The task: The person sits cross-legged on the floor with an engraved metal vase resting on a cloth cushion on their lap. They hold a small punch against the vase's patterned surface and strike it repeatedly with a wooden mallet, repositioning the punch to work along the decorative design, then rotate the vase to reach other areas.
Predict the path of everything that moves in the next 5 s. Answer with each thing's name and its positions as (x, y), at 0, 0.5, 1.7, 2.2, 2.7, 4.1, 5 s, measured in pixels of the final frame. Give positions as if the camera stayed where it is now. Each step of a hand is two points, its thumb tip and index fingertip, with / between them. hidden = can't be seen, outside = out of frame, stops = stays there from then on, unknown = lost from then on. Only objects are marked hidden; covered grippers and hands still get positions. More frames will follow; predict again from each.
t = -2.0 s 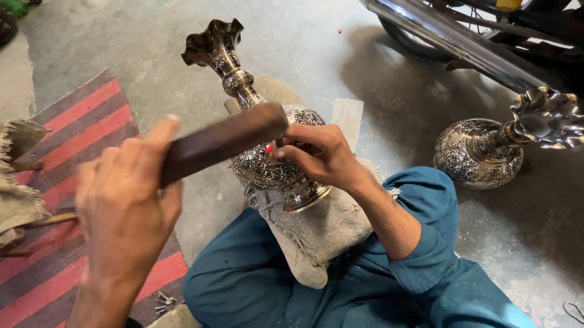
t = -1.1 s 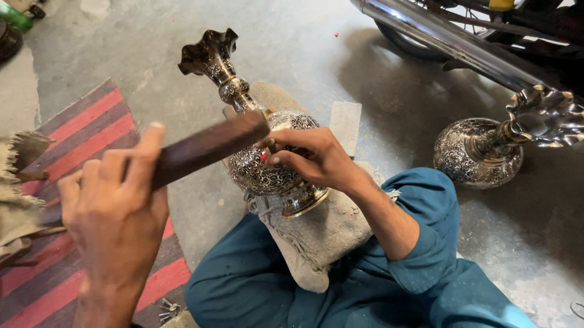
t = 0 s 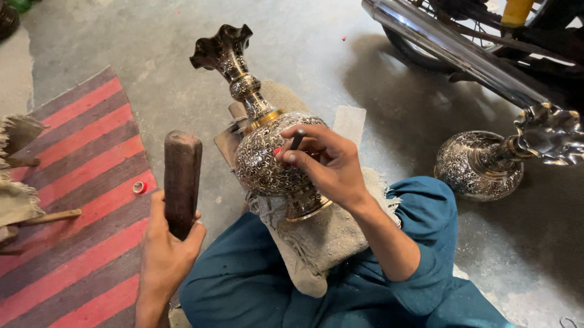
dark wooden mallet: (180, 210) (184, 161) (247, 267) (259, 261) (286, 258) hidden (294, 265)
small metal punch with red tape: (291, 145) (296, 144) (297, 138) (311, 112) hidden (301, 92) (275, 125)
left hand: (199, 220)/(179, 194) (186, 188)/(183, 128) (270, 269)/(247, 252) (280, 267)/(264, 256) (291, 251)/(266, 230) (289, 201)/(290, 183) (313, 278)/(289, 263)
right hand: (289, 155)/(286, 133) (292, 152)/(293, 132) (299, 148)/(291, 134) (310, 118)/(305, 102) (476, 309)/(475, 298) (300, 104)/(289, 85) (284, 137)/(272, 123)

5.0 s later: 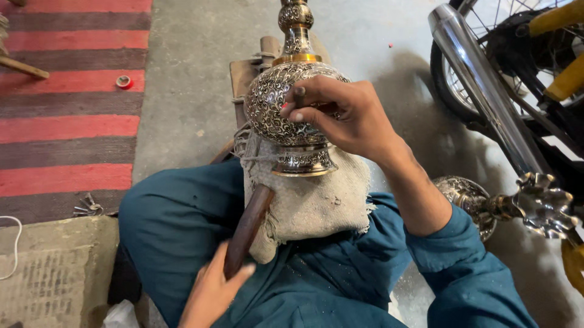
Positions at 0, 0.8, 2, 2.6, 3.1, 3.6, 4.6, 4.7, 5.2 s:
dark wooden mallet: (241, 244) (204, 126) (192, 88) (188, 84) (192, 91) (170, 110) (156, 61) (175, 76) (182, 125)
small metal punch with red tape: (294, 99) (301, 84) (296, 78) (291, 76) (290, 76) (292, 69) (292, 71) (290, 72) (284, 61)
left hand: (254, 264)/(237, 240) (199, 157)/(182, 97) (168, 90)/(173, 39) (181, 114)/(162, 34) (171, 115)/(167, 46) (180, 133)/(157, 62) (175, 84)/(144, 0) (161, 82)/(172, 28) (204, 147)/(171, 96)
right hand: (296, 115)/(292, 96) (300, 98)/(297, 77) (297, 90)/(294, 74) (295, 90)/(289, 76) (291, 92)/(283, 74) (292, 83)/(289, 60) (298, 85)/(292, 63) (296, 83)/(289, 59) (290, 79)/(282, 49)

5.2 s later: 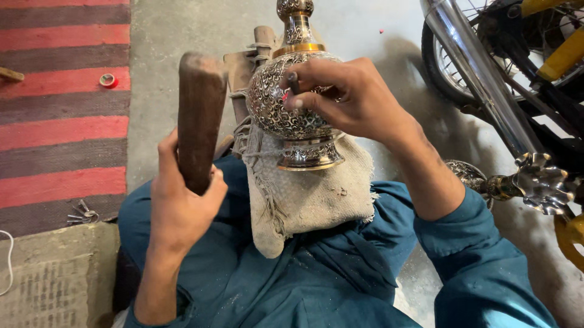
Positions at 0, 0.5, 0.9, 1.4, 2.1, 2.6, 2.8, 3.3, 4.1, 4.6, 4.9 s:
dark wooden mallet: (196, 150) (192, 134) (199, 119) (187, 111) (187, 111) (171, 109) (175, 108) (196, 116) (186, 137) (192, 114) (178, 110)
small metal punch with red tape: (290, 86) (293, 92) (292, 97) (291, 92) (289, 91) (288, 90) (287, 90) (286, 97) (286, 86) stops
left hand: (217, 168)/(185, 124) (194, 154)/(173, 101) (181, 132)/(180, 73) (175, 126)/(162, 71) (182, 130)/(166, 70) (186, 128)/(136, 62) (189, 129)/(163, 70) (179, 139)/(177, 77) (200, 156)/(176, 118) (180, 127)/(172, 65) (169, 126)/(161, 71)
right hand: (296, 101)/(288, 74) (298, 110)/(291, 82) (297, 108)/(292, 90) (297, 108)/(293, 85) (296, 106)/(291, 85) (294, 105)/(286, 80) (293, 106)/(285, 85) (294, 105)/(284, 85) (290, 101)/(282, 71) (290, 101)/(280, 80) (290, 101)/(282, 78)

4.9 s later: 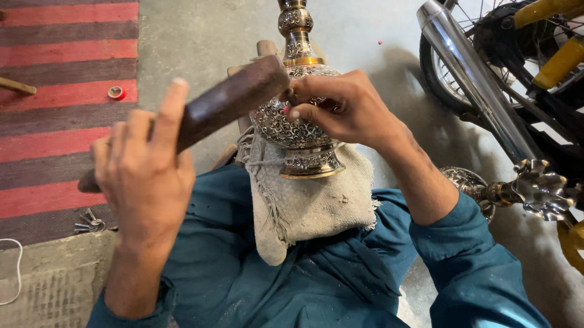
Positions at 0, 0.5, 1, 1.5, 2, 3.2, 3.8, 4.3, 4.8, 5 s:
dark wooden mallet: (190, 124) (194, 121) (192, 118) (161, 129) (179, 133) (179, 117) (186, 127) (194, 202) (192, 168) (196, 140)
small metal punch with red tape: (287, 101) (287, 100) (285, 100) (283, 101) (285, 99) (279, 100) (277, 98) (328, 91) (304, 99) (307, 98)
left hand: (180, 139)/(175, 89) (185, 137)/(175, 85) (187, 137)/(168, 85) (183, 134)/(151, 86) (186, 154)/(162, 105) (182, 136)/(157, 78) (177, 149)/(161, 96) (245, 204)/(226, 184) (224, 187)/(200, 166) (209, 165)/(183, 110)
right hand: (295, 115)/(287, 93) (293, 114)/(283, 91) (291, 113)/(281, 90) (290, 114)/(279, 89) (289, 112)/(282, 86) (283, 115)/(273, 89) (280, 113)/(269, 86) (320, 107)/(321, 78) (302, 112)/(300, 93) (302, 110)/(305, 92)

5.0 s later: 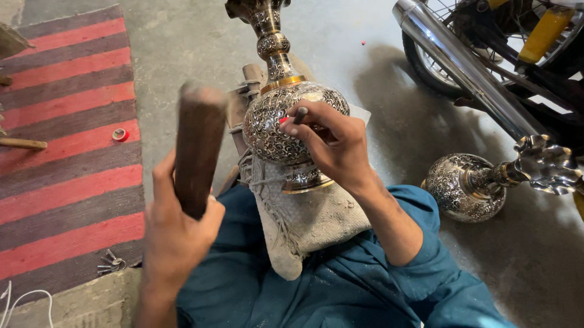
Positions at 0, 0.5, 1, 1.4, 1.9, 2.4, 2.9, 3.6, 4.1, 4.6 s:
dark wooden mallet: (195, 173) (209, 115) (207, 115) (186, 122) (192, 126) (201, 123) (185, 130) (185, 139) (211, 220) (212, 222)
small metal punch with red tape: (295, 116) (296, 114) (295, 113) (294, 113) (293, 114) (291, 116) (289, 120) (306, 109) (312, 105) (272, 120)
left hand: (211, 194)/(179, 148) (196, 147)/(196, 73) (181, 135)/(202, 68) (176, 129)/(184, 69) (186, 145)/(183, 79) (182, 141)/(194, 87) (181, 142)/(186, 81) (179, 162)/(176, 105) (249, 221)/(232, 212) (243, 226)/(223, 212)
right hand: (292, 127)/(292, 110) (293, 122)/(294, 105) (292, 122)/(293, 111) (290, 123)/(290, 104) (291, 125)/(289, 107) (289, 128)/(286, 115) (292, 126)/(287, 114) (308, 112)/(302, 97) (311, 119)/(305, 95) (279, 134)/(264, 110)

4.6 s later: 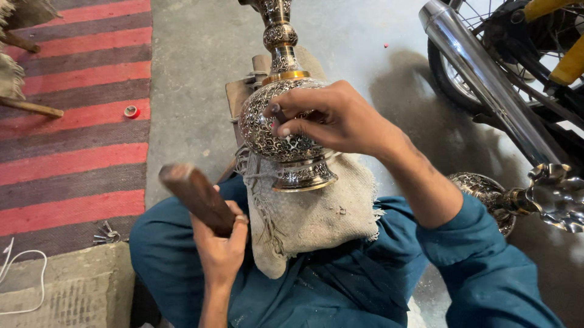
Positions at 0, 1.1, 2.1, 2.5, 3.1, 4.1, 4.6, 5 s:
dark wooden mallet: (210, 210) (192, 155) (183, 154) (168, 159) (179, 167) (181, 162) (190, 149) (210, 141)
left hand: (240, 217)/(222, 201) (193, 175)/(170, 123) (193, 169)/(172, 117) (190, 162)/(161, 121) (197, 179)/(166, 140) (199, 177)/(168, 132) (209, 172)/(173, 118) (199, 160)/(189, 95)

